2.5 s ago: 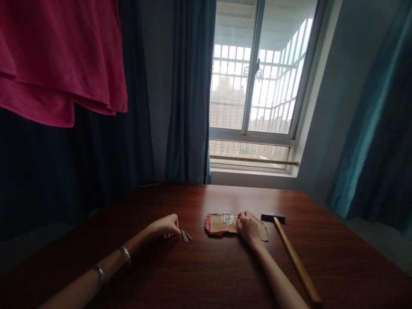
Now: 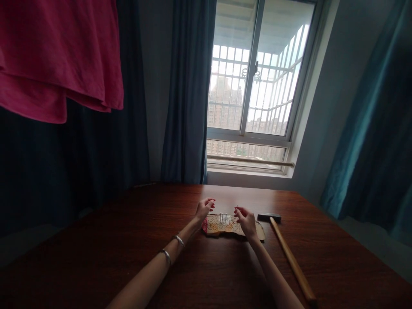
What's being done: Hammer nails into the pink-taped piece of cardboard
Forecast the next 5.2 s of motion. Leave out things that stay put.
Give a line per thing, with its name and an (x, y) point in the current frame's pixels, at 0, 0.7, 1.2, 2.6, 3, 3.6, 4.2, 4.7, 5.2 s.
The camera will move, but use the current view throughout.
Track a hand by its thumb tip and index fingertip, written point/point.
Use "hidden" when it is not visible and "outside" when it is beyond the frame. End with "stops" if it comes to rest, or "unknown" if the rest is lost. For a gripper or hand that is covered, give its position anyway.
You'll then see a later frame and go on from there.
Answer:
wooden-handled hammer: (287, 252) (287, 252) (287, 252) (287, 252) (287, 252) (287, 252) (287, 252) (283, 246) (264, 238)
steel nail: (235, 212) (229, 217) stops
left hand: (214, 201)/(216, 201) (215, 217)/(220, 209) (216, 217)/(221, 210) (229, 216)/(228, 215) (230, 216)/(229, 215) (227, 216)/(228, 216) stops
right hand: (237, 209)/(235, 208) (231, 215)/(228, 213) (230, 215)/(227, 215) (230, 218)/(227, 220) (230, 219)/(228, 220) (264, 221)/(268, 216) (283, 244)/(289, 247) (287, 263)/(292, 267) unknown

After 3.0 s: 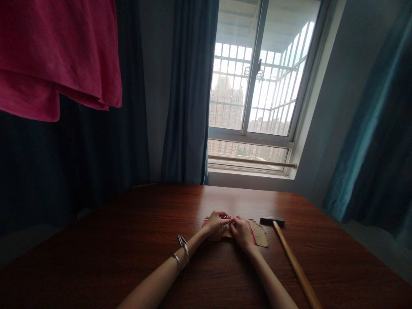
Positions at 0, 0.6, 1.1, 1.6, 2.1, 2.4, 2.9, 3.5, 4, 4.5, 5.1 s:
wooden-handled hammer: (291, 257) (291, 257) (291, 257) (288, 254) (269, 246) (256, 240) (247, 241) stops
right hand: (232, 223)/(230, 225) (267, 225)/(272, 220) (288, 251)/(294, 254) (293, 273)/(299, 277) unknown

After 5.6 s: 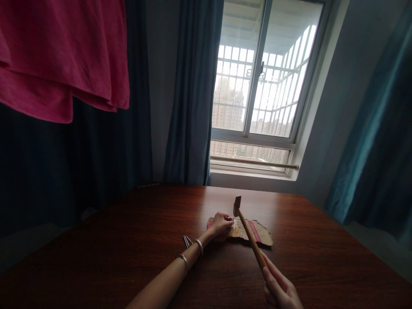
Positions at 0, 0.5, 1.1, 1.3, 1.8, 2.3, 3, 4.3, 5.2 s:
wooden-handled hammer: (252, 241) (252, 241) (251, 243) (254, 240) (291, 247) (296, 254) (294, 256) (298, 262) (298, 262)
left hand: (233, 222)/(233, 223) (232, 222)/(232, 223) (233, 222)/(232, 223) (232, 222)/(232, 223) (233, 222)/(233, 223) (233, 222)/(233, 223) (232, 222)/(233, 222) (222, 205)/(223, 202) (189, 239)/(185, 240)
right hand: (266, 267)/(260, 254) (264, 267)/(259, 254) (263, 267)/(257, 255) (267, 266)/(261, 253) (297, 267)/(301, 261) (306, 274)/(309, 269) (306, 270)/(314, 258) (251, 226)/(248, 228) (251, 226)/(248, 227)

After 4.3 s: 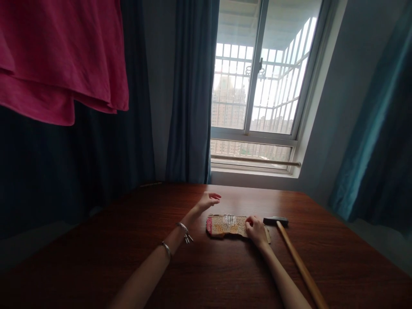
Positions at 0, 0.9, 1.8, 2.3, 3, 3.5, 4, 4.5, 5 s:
steel nail: (187, 240) (187, 240) (186, 228) (221, 217) (235, 216) (237, 218) stops
left hand: (221, 202)/(222, 199) (188, 235)/(185, 236) (188, 230)/(186, 233) (222, 219)/(221, 222) (231, 212)/(231, 214) (225, 199)/(232, 205) (227, 203)/(233, 207) (237, 214)/(236, 209) (237, 217)/(237, 217)
right hand: (249, 223)/(246, 225) (250, 223)/(247, 224) (250, 222)/(247, 224) (239, 222)/(236, 221) (239, 215)/(238, 216) (240, 214)/(237, 216) (238, 216)/(236, 217) (237, 219)/(235, 221) (238, 220)/(235, 222)

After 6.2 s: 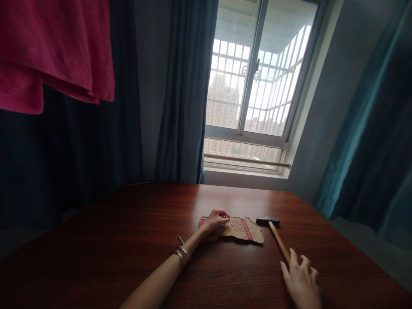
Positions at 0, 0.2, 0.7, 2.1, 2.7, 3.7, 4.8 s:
wooden-handled hammer: (285, 252) (285, 254) (277, 245) (251, 239) (250, 239) (250, 239) (281, 242)
left hand: (229, 219)/(230, 219) (229, 219)/(230, 219) (229, 219)/(230, 219) (228, 220)/(229, 219) (229, 220)/(228, 220) (229, 220)/(228, 221) (221, 204)/(226, 210)
right hand: (286, 261)/(291, 252) (292, 272)/(297, 267) (284, 264)/(281, 254) (258, 256)/(254, 245) (258, 257)/(253, 246) (258, 257)/(253, 246) (283, 257)/(284, 246)

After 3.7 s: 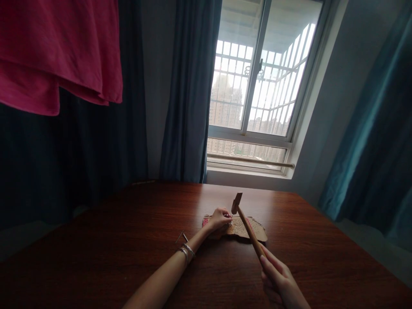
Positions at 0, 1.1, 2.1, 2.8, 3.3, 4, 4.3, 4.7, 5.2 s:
wooden-handled hammer: (253, 238) (285, 241) (289, 250) (289, 251) (293, 256) stops
left hand: (232, 219)/(231, 220) (224, 203)/(230, 209) (220, 202)/(227, 209) (220, 203)/(227, 209) (221, 202)/(227, 209) (219, 198)/(223, 202) (200, 210)/(197, 217) (180, 235)/(176, 237) (181, 237)/(178, 238)
right hand: (262, 255)/(256, 245) (287, 256)/(288, 246) (293, 264)/(294, 260) (295, 268)/(298, 265) (248, 221)/(244, 220) (241, 222)/(238, 222) stops

